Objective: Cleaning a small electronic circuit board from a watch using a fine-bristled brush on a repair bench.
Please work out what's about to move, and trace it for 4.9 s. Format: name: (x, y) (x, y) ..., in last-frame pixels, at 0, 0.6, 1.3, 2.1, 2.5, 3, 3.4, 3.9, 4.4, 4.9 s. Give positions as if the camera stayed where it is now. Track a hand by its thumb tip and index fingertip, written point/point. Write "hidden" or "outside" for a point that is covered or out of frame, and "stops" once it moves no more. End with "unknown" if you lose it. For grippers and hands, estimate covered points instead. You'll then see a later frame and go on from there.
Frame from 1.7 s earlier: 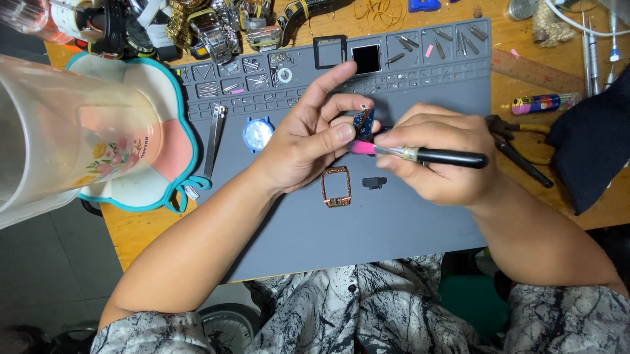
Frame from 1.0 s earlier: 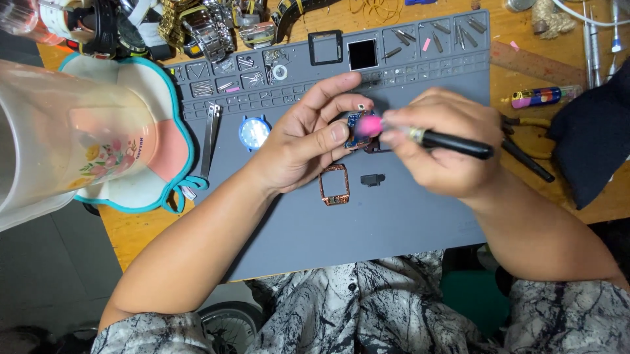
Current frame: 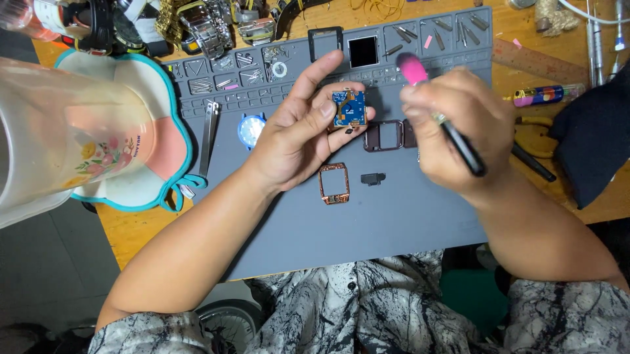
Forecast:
pink-bristled brush with black handle: (441, 118) (417, 123) (408, 125) (421, 107) (405, 140) (446, 163) (427, 187) (423, 170) (419, 154) (419, 154)
small blue circuit board: (348, 108) (361, 119) (360, 128) (359, 123) (338, 102) (334, 117) (321, 175) (324, 208) (321, 188) (322, 181)
left hand: (333, 111)/(339, 59) (341, 122)/(361, 89) (360, 136)/(355, 135) (355, 130)/(346, 136) (338, 112)/(324, 123) (330, 131)/(324, 128) (317, 182)/(325, 162) (318, 214)/(329, 162) (313, 192)/(322, 155) (307, 177)/(315, 152)
right hand: (402, 103)/(408, 96) (382, 120)/(387, 109) (371, 129)/(381, 113) (387, 117)/(388, 99) (380, 137)/(384, 124) (461, 165)/(427, 146) (445, 200)/(418, 181) (352, 206)/(344, 171) (334, 182)/(329, 177) (341, 178)/(336, 173)

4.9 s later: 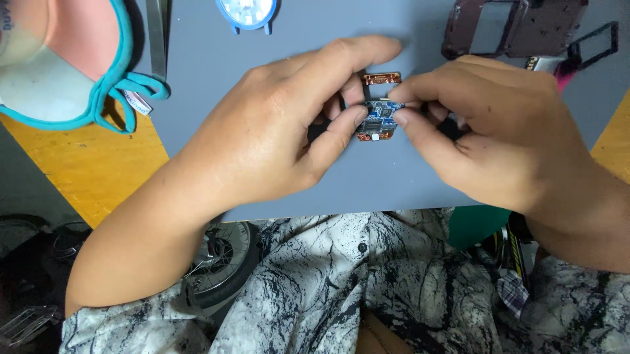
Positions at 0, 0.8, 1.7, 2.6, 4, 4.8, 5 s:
small blue circuit board: (379, 115) (375, 109) (376, 102) stops
left hand: (358, 108)/(390, 59) (339, 112)/(312, 107) (342, 128)/(365, 103) (361, 121)/(366, 124) (357, 119)/(361, 120) (364, 127)/(361, 128) (362, 128)/(361, 127)
right hand: (405, 110)/(400, 100) (398, 107)/(395, 93) (408, 90)/(403, 84) (389, 138)/(396, 129) (396, 147)/(385, 137) (395, 140)/(390, 129) (393, 141)/(394, 131)

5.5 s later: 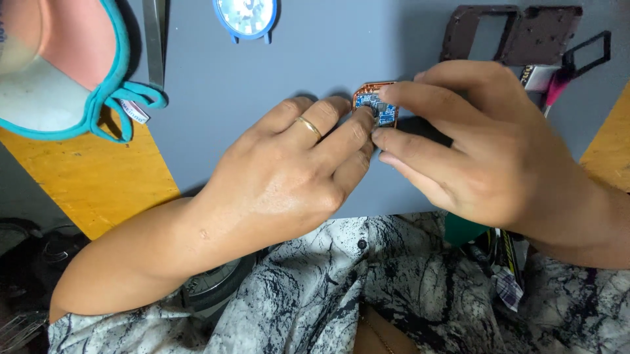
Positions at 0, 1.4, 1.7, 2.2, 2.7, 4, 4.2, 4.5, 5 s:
small blue circuit board: (377, 109) (378, 114) (378, 113) (378, 111) (377, 111) (377, 105) (378, 103) (441, 122) hidden
small black plastic watch part: hidden hidden hidden hidden hidden (443, 103) (443, 103) (486, 111) (548, 266)
copper-colored watch frame: (376, 109) (377, 113) (378, 113) (377, 112) (377, 111) (377, 106) (377, 104) (441, 127) hidden
left hand: (357, 143)/(367, 128) (360, 147)/(361, 133) (361, 148)/(359, 138) (355, 148)/(356, 140) (356, 150)/(354, 140) (362, 147)/(362, 137) (396, 154)/(375, 125) (480, 179)/(488, 130) (586, 347)/outside
right hand: (385, 148)/(388, 120) (388, 98)/(383, 68) (381, 94)/(381, 68) (377, 85)/(381, 71) (379, 76)/(382, 76) (547, 49)/outside (518, 87)/(529, 54) (496, 131)/(496, 101) (565, 305)/outside

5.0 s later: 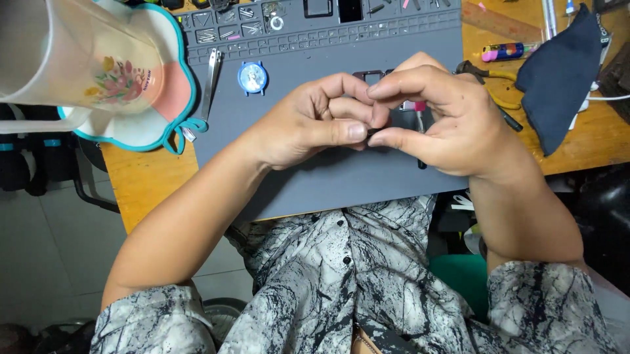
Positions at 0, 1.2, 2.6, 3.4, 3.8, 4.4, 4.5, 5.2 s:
pink-bristled brush with black handle: (419, 125) (379, 26) (372, 29) (367, 58) (364, 43) (356, 45) (364, 45) (362, 55)
small black plastic watch part: (370, 136) (314, 25) (319, 35) (319, 57) (323, 54) (318, 51) (316, 45) (321, 38)
left hand: (359, 132)/(373, 104) (310, 45)/outside (309, 41)/outside (324, 62)/outside (326, 64)/outside (320, 61)/outside (315, 58)/outside (316, 54)/outside
right hand: (371, 141)/(376, 89) (364, 42)/(368, 22) (361, 30)/(361, 20) (353, 53)/(353, 44) (353, 45)/(355, 31) (345, 51)/(346, 38) (348, 51)/(350, 37) (345, 59)/(347, 40)

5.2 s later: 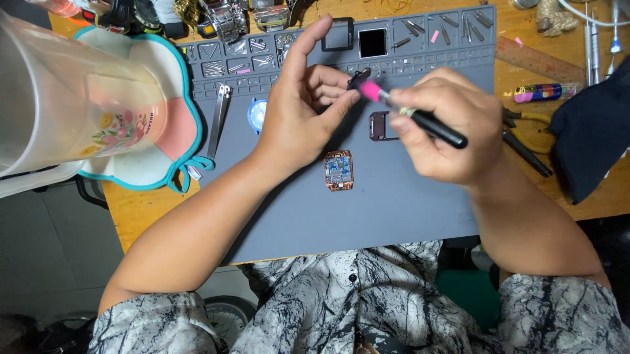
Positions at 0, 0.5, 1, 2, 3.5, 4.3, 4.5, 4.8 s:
pink-bristled brush with black handle: (411, 114) (412, 95) (410, 91) (402, 120) (423, 117) (434, 100) (440, 89) (442, 88)
small black plastic watch part: (359, 79) (356, 77) (372, 102) (366, 78) (360, 89) (371, 102) stops
left hand: (353, 97)/(326, 24) (352, 94)/(348, 69) (367, 110)/(369, 83) (350, 93)/(349, 91) (359, 112)/(347, 75) (367, 125)/(359, 82) (370, 130)/(363, 84) (373, 133)/(365, 86)
right hand: (391, 116)/(394, 95) (399, 97)/(406, 82) (385, 104)/(394, 80) (387, 120)/(396, 98) (396, 124)/(403, 104) (417, 100)/(406, 104) (420, 90)/(408, 95) (424, 83)/(413, 90)

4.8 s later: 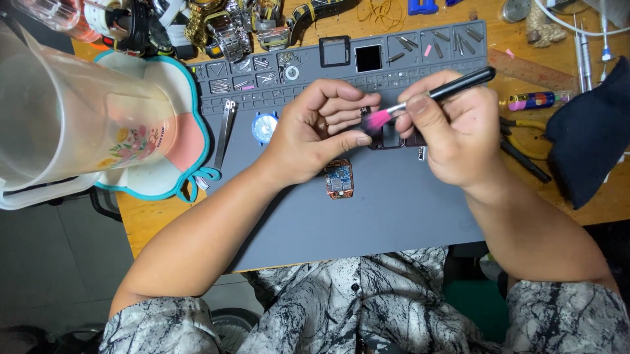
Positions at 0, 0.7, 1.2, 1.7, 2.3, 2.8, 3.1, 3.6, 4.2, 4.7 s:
pink-bristled brush with black handle: (428, 98) (429, 99) (424, 107) (411, 124) (407, 120) (409, 139) (406, 136) (426, 118) (427, 112) (433, 125)
small black plastic watch part: (365, 117) (364, 113) (359, 110) (359, 109) (356, 106) (359, 107) (358, 107) (359, 108) (356, 105) (359, 109)
left hand: (366, 141)/(356, 99) (364, 136)/(355, 94) (361, 132)/(354, 73) (357, 129)/(353, 63) (356, 126)/(352, 62) (357, 130)/(353, 66) (358, 129)/(356, 69) (357, 129)/(355, 64) (355, 125)/(354, 65) (355, 130)/(355, 70)
right hand: (410, 94)/(402, 101) (404, 105)/(400, 105) (401, 114)/(407, 96) (400, 119)/(398, 113) (393, 118)/(389, 107) (389, 128)/(385, 124) (391, 127)/(386, 122) (397, 123)/(399, 105) (398, 123)/(397, 107) (411, 122)/(402, 114)

